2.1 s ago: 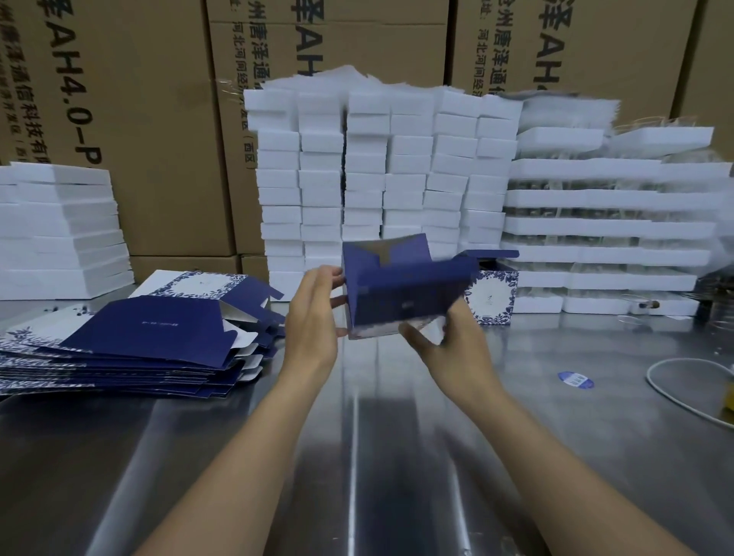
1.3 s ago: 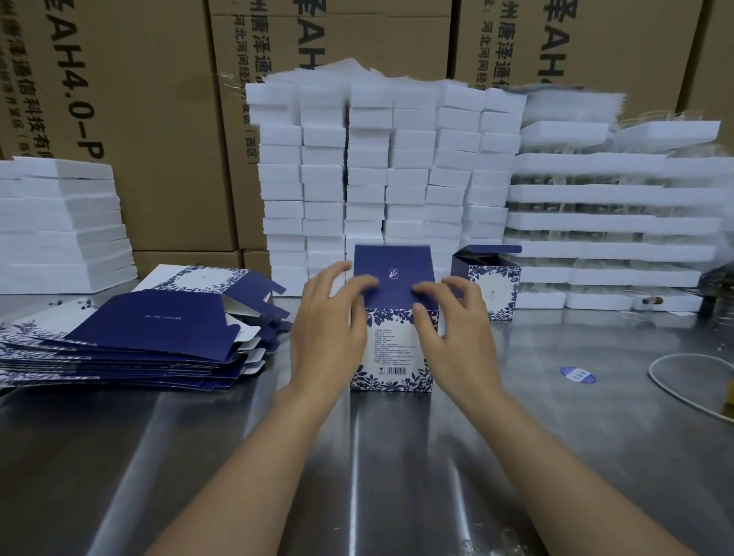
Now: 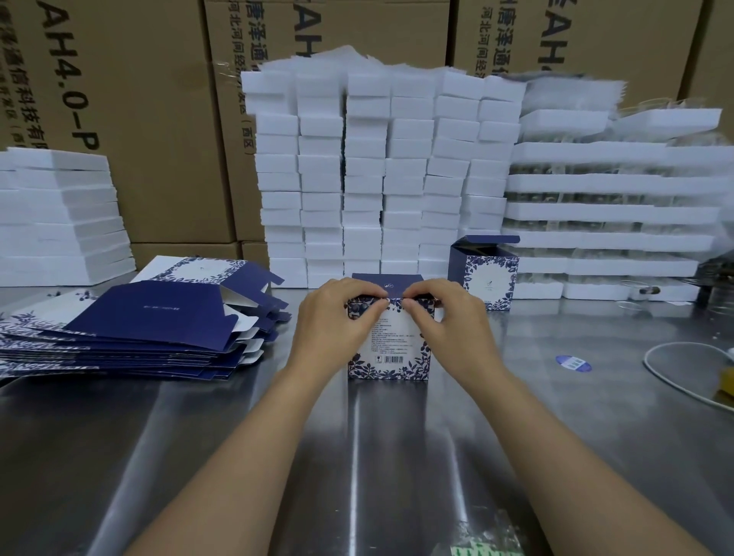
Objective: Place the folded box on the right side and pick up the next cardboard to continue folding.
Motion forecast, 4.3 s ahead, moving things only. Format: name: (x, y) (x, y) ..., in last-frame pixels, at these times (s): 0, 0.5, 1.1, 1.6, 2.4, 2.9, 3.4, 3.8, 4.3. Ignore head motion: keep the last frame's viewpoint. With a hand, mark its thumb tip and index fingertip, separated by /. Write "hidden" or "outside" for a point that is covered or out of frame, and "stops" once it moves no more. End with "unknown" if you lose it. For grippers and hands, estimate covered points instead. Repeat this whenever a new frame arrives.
navy floral gift box: (390, 330) (388, 330) (388, 327) (389, 327) (390, 319) (392, 322) (391, 321) (393, 320) (377, 323)
left hand: (384, 301)/(384, 294) (377, 299)/(380, 298) (366, 299)/(368, 290) (362, 297)/(361, 291) (372, 327)/(376, 288) (386, 309)/(388, 309) (369, 307)/(372, 310) (375, 313)/(366, 287) (349, 293)/(336, 266)
right hand: (408, 300)/(407, 297) (407, 300)/(407, 298) (416, 300)/(418, 295) (423, 298)/(420, 295) (418, 325)/(417, 290) (404, 312)/(403, 312) (421, 311)/(421, 313) (414, 318)/(420, 296) (430, 322)/(410, 287)

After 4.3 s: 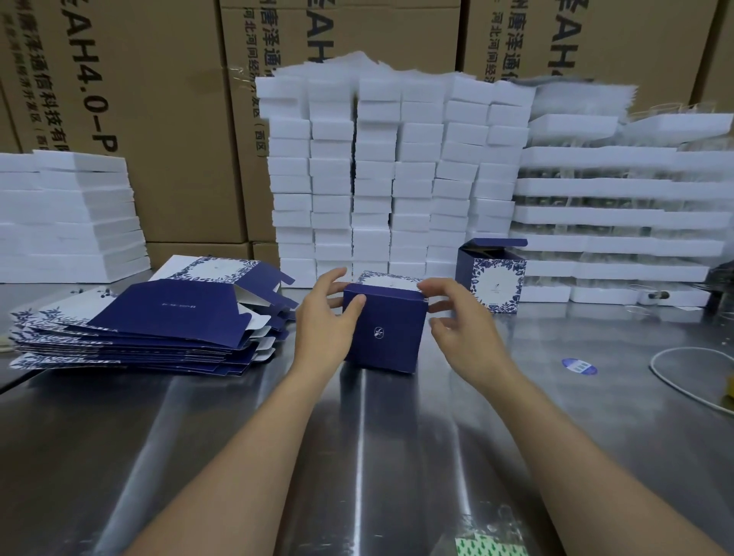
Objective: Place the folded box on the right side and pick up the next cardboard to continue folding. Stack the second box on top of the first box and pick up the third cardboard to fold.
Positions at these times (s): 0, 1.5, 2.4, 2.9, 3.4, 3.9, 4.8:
navy floral gift box: (385, 323) (412, 280) (499, 228) stops
navy floral cardboard box blank: (179, 303) (179, 303) (179, 303) (179, 303) (179, 292) (298, 221) (380, 274)
left hand: (359, 294)/(346, 267) (366, 288)/(362, 264) (395, 330)/(395, 316) (388, 328)/(390, 324) unknown
right hand: (438, 323)/(419, 289) (400, 303)/(442, 244) (468, 235)/(518, 197) (348, 240)/(360, 212) (230, 281)/(240, 238) (346, 217)/(380, 197) (417, 321)/(406, 276)

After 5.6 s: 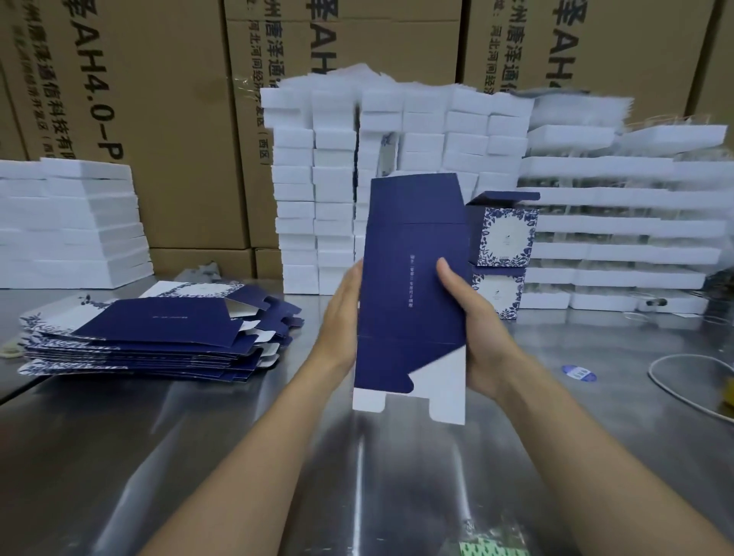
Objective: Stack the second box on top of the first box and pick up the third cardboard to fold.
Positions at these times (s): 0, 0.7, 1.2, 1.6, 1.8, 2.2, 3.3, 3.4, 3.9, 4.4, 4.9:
navy floral cardboard box blank: (413, 292) (371, 282) (403, 296) (410, 287) (387, 283) (375, 312) (410, 289) (413, 288) (389, 280) (408, 291) (400, 318)
left hand: (367, 263)/(386, 266) (338, 304)/(333, 238) (328, 288)/(326, 278) (334, 287)/(344, 287) (316, 283)/(318, 280) (310, 286)/(313, 288) (336, 286)/(339, 297) (340, 293)/(346, 306) (316, 288)/(323, 298) (335, 303)/(341, 312) (328, 298)/(335, 309)
right hand: (429, 263)/(396, 271) (378, 327)/(366, 312) (464, 284)/(446, 298) (471, 279)/(451, 289) (457, 292)/(439, 302) (445, 312)/(439, 330) (482, 284)/(473, 306) (485, 283)/(475, 303) (459, 290)/(459, 324) (474, 290)/(462, 312) (461, 294)/(444, 306)

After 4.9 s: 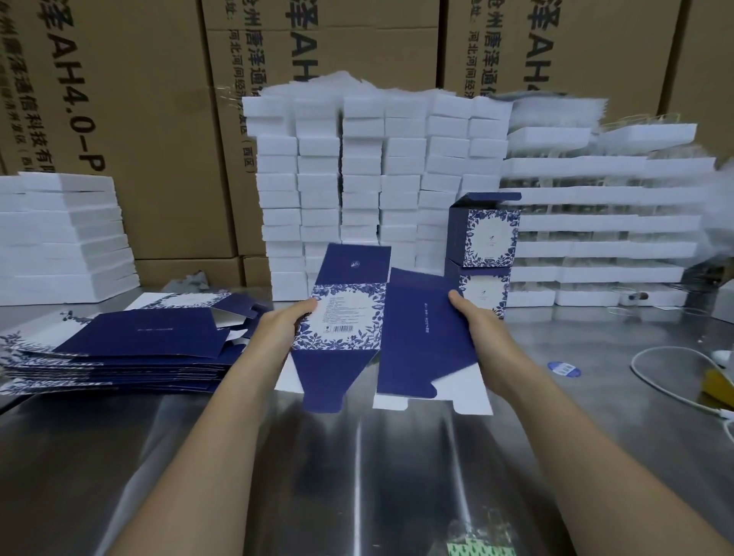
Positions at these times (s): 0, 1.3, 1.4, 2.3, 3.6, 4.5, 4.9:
navy floral cardboard box blank: (384, 323) (383, 304) (381, 304) (385, 345) (393, 312) (394, 311) (386, 307)
left hand: (315, 305)/(322, 316) (323, 295)/(334, 301) (321, 290)/(336, 304) (316, 304)/(332, 318) (401, 338)/(362, 287) (334, 293)/(340, 291) (307, 285)/(313, 276)
right hand: (446, 296)/(430, 308) (451, 287)/(446, 303) (454, 289)/(468, 315) (442, 299)/(434, 315) (422, 290)/(409, 304) (449, 283)/(435, 282) (448, 286)/(435, 279)

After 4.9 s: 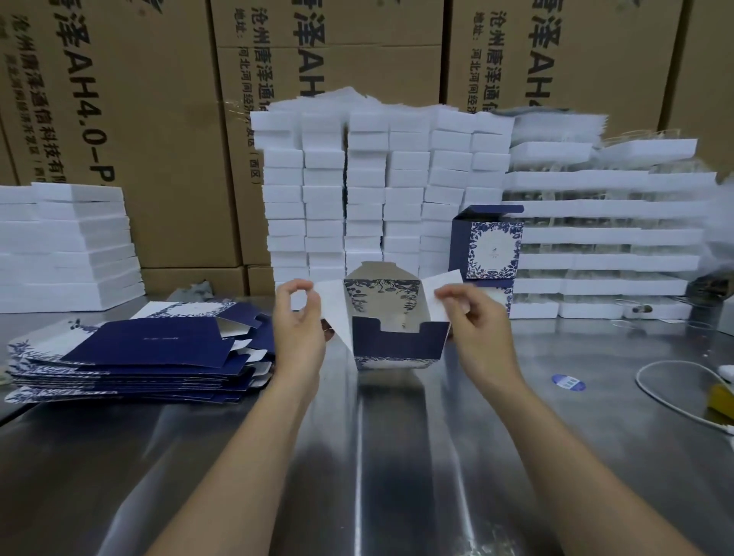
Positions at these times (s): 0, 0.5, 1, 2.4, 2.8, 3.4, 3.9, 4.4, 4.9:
navy floral cardboard box blank: (390, 319) (390, 327) (384, 314) (403, 295) (401, 285) (389, 290) (393, 290) (401, 287) (387, 290)
left hand: (312, 296)/(317, 287) (337, 364)/(361, 311) (356, 318)/(337, 285) (377, 334)/(390, 366) (381, 326)/(399, 365) (355, 329)/(391, 334) (369, 331)/(377, 344) (382, 333)/(382, 346) (391, 333)/(389, 349)
right hand: (451, 299)/(439, 291) (417, 370)/(425, 313) (414, 323)/(470, 289) (386, 340)/(393, 361) (388, 340)/(392, 361) (414, 330)/(411, 349) (405, 333)/(403, 349) (403, 329)/(400, 349) (412, 330)/(409, 346)

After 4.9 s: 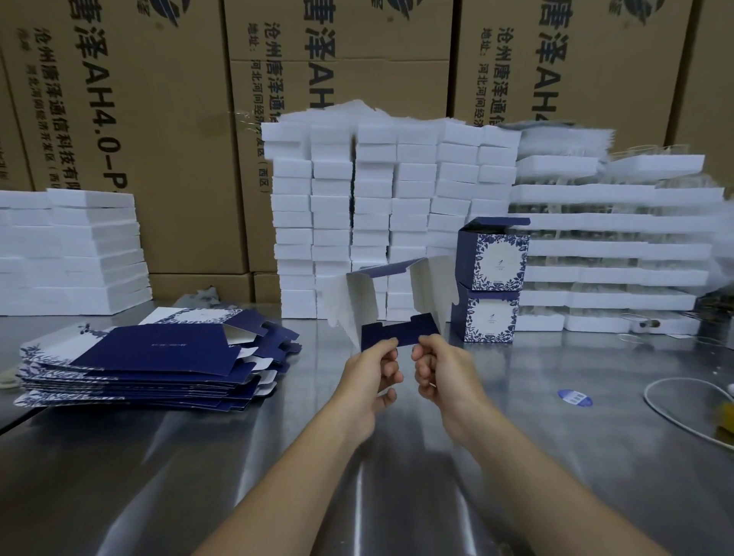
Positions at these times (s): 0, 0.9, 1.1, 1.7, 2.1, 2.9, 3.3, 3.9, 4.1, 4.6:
navy floral cardboard box blank: (393, 302) (417, 305) (422, 308) (408, 297) (397, 315) (413, 317) (446, 299) (429, 288) (425, 290) (417, 290)
left hand: (397, 345)/(395, 360) (388, 355)/(397, 373) (385, 352)/(393, 369) (391, 347)/(395, 368) (373, 351)/(383, 369) (385, 346)/(386, 376) (415, 346)/(406, 377) (402, 340)/(405, 360) (399, 346)/(402, 362) (396, 341)/(392, 359)
right hand: (418, 342)/(415, 358) (428, 354)/(417, 366) (431, 352)/(419, 364) (413, 353)/(408, 367) (422, 328)/(434, 355) (434, 326)/(449, 351) (443, 333)/(441, 352) (412, 340)/(416, 360) (401, 342)/(407, 365) (405, 340)/(411, 359)

